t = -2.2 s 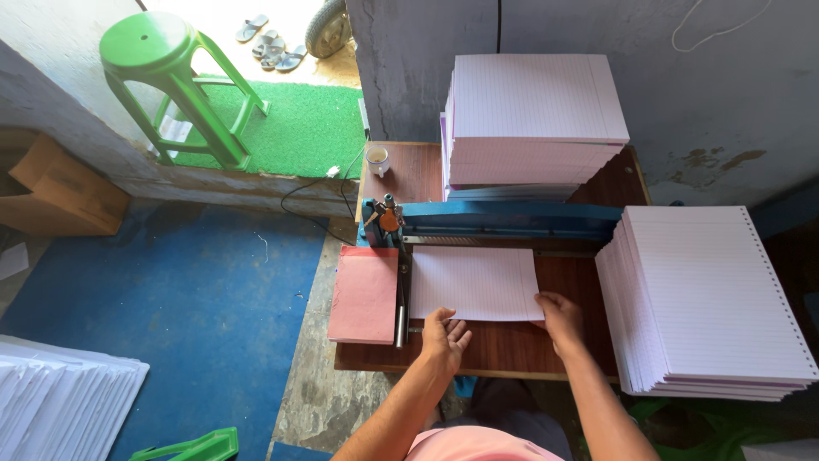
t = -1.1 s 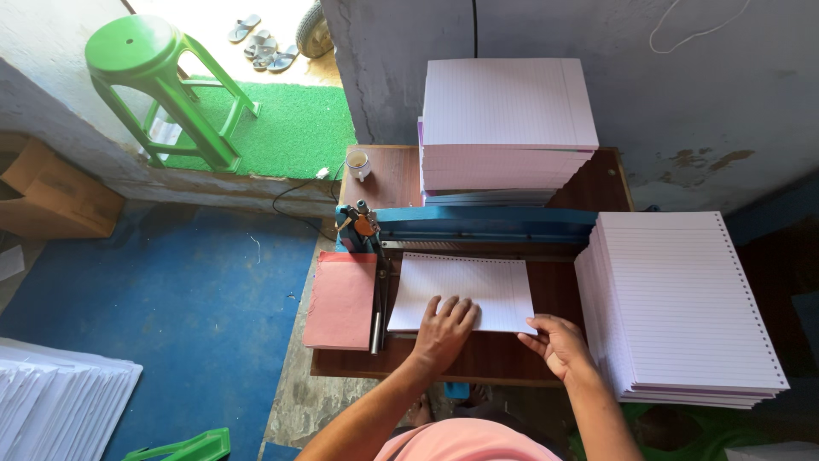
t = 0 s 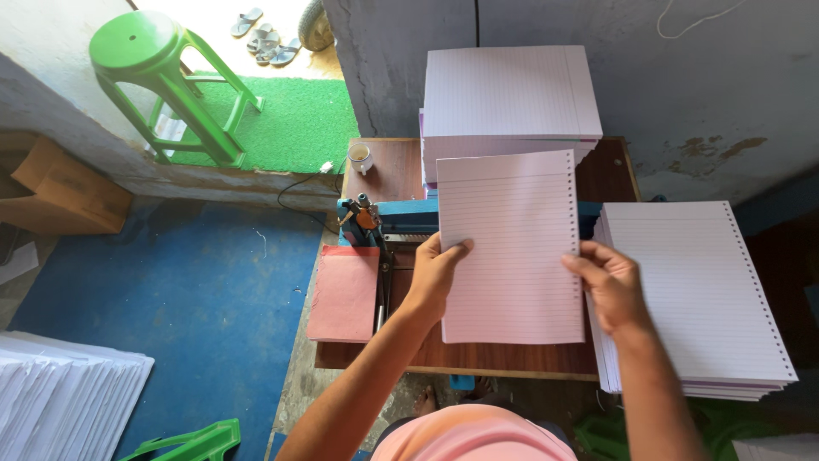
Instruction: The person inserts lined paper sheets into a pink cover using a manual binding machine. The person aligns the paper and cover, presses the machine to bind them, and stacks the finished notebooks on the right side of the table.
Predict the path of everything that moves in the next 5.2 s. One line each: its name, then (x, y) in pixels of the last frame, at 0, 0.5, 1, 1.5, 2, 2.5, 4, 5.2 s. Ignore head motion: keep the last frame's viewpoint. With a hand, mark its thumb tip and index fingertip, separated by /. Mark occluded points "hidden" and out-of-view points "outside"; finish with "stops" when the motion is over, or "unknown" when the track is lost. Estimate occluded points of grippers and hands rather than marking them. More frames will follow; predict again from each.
bunch of lined paper sheets: (509, 247) (651, 275) (695, 296) (694, 291) (688, 289) (686, 290) (680, 285) (680, 285)
left hand: (471, 242)/(475, 238) (576, 261)/(575, 257) (622, 276)/(617, 274) (616, 270)/(605, 262) (620, 277)/(590, 262) (629, 261)/(606, 274) (504, 235)/(501, 236) (501, 183)/(514, 192)
right hand: (567, 261)/(565, 254) (708, 283)/(707, 269) (745, 303)/(759, 293) (739, 303)/(756, 291) (734, 295)/(755, 303) (739, 278)/(735, 294) (562, 139)/(562, 134) (554, 138)/(565, 148)

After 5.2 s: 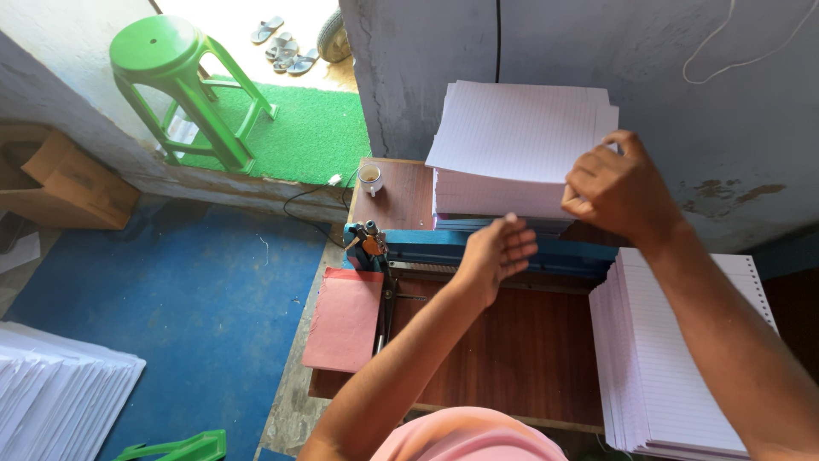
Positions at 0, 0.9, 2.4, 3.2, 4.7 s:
bunch of lined paper sheets: (522, 134) (524, 177) (473, 324) (463, 314) (459, 309)
left hand: (513, 217)/(525, 226) (505, 212)/(509, 223) (422, 350)/(427, 349) (421, 332)/(427, 333) (421, 337)/(422, 338)
right hand: (572, 177)/(582, 188) (596, 223)/(583, 223) (522, 362)/(514, 355) (526, 343)/(524, 341) (502, 355)/(518, 327)

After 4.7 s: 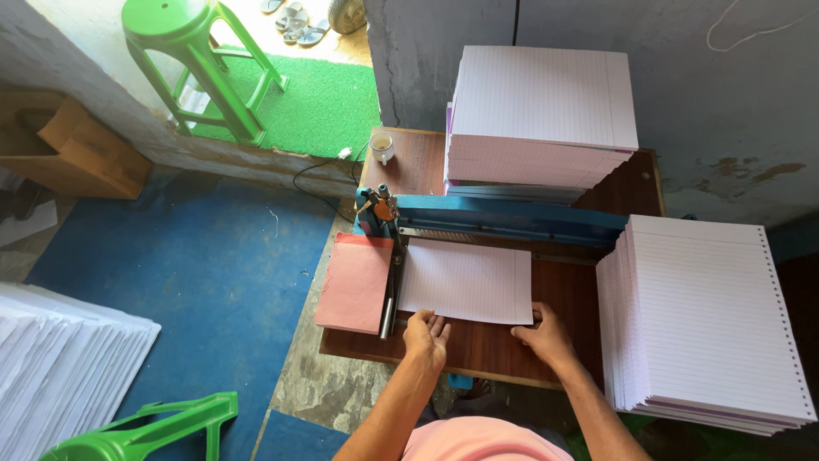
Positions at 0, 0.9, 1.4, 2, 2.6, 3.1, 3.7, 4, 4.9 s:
bunch of lined paper sheets: (466, 280) (470, 279) (469, 279) (470, 279) (467, 278) (467, 278) (468, 288) (473, 289) (503, 241)
left hand: (428, 306)/(429, 308) (430, 305)/(433, 303) (432, 305)/(433, 303) (432, 302)/(433, 301) (432, 303)/(431, 301) (427, 303)/(429, 302) (471, 346)/(477, 313) (468, 316)/(480, 296) (459, 238)/(462, 229)
right hand: (507, 325)/(524, 299) (511, 317)/(523, 296) (511, 317)/(523, 297) (511, 316)/(523, 295) (516, 307)/(532, 293) (517, 299)/(515, 299) (522, 318)/(520, 318) (534, 317)/(531, 317) (546, 261)/(543, 254)

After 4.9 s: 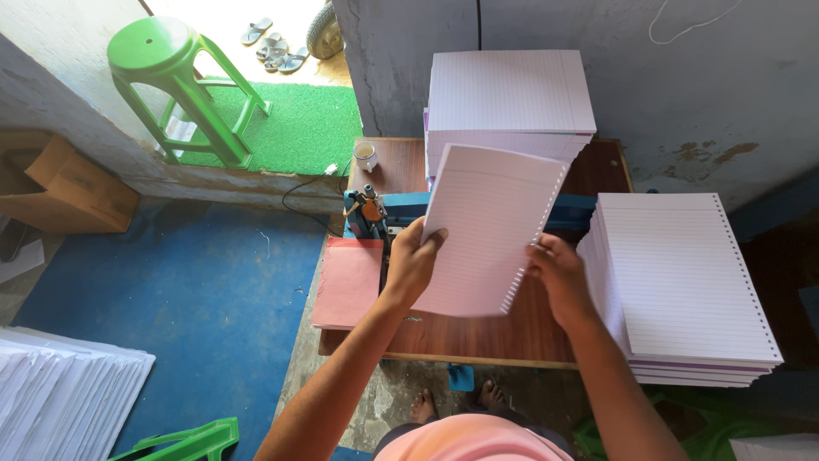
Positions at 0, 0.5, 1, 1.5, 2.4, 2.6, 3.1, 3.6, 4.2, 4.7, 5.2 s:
bunch of lined paper sheets: (486, 230) (572, 259) (676, 279) (678, 280) (674, 283) stops
left hand: (445, 231)/(447, 224) (515, 246)/(515, 243) (610, 261)/(605, 264) (614, 265)/(601, 260) (641, 268)/(595, 260) (646, 267)/(588, 258) (610, 245)/(565, 237) (543, 230)/(509, 223) (503, 231)/(480, 223) (498, 236)/(476, 229) (496, 237)/(483, 233)
right hand: (529, 248)/(526, 242) (635, 254)/(631, 246) (735, 275)/(738, 268) (729, 277)/(734, 267) (768, 245)/(705, 264) (749, 246)/(701, 265) (723, 217)/(751, 206) (573, 143)/(576, 127) (544, 139)/(544, 133) (548, 137)/(546, 133) (550, 132)/(553, 133)

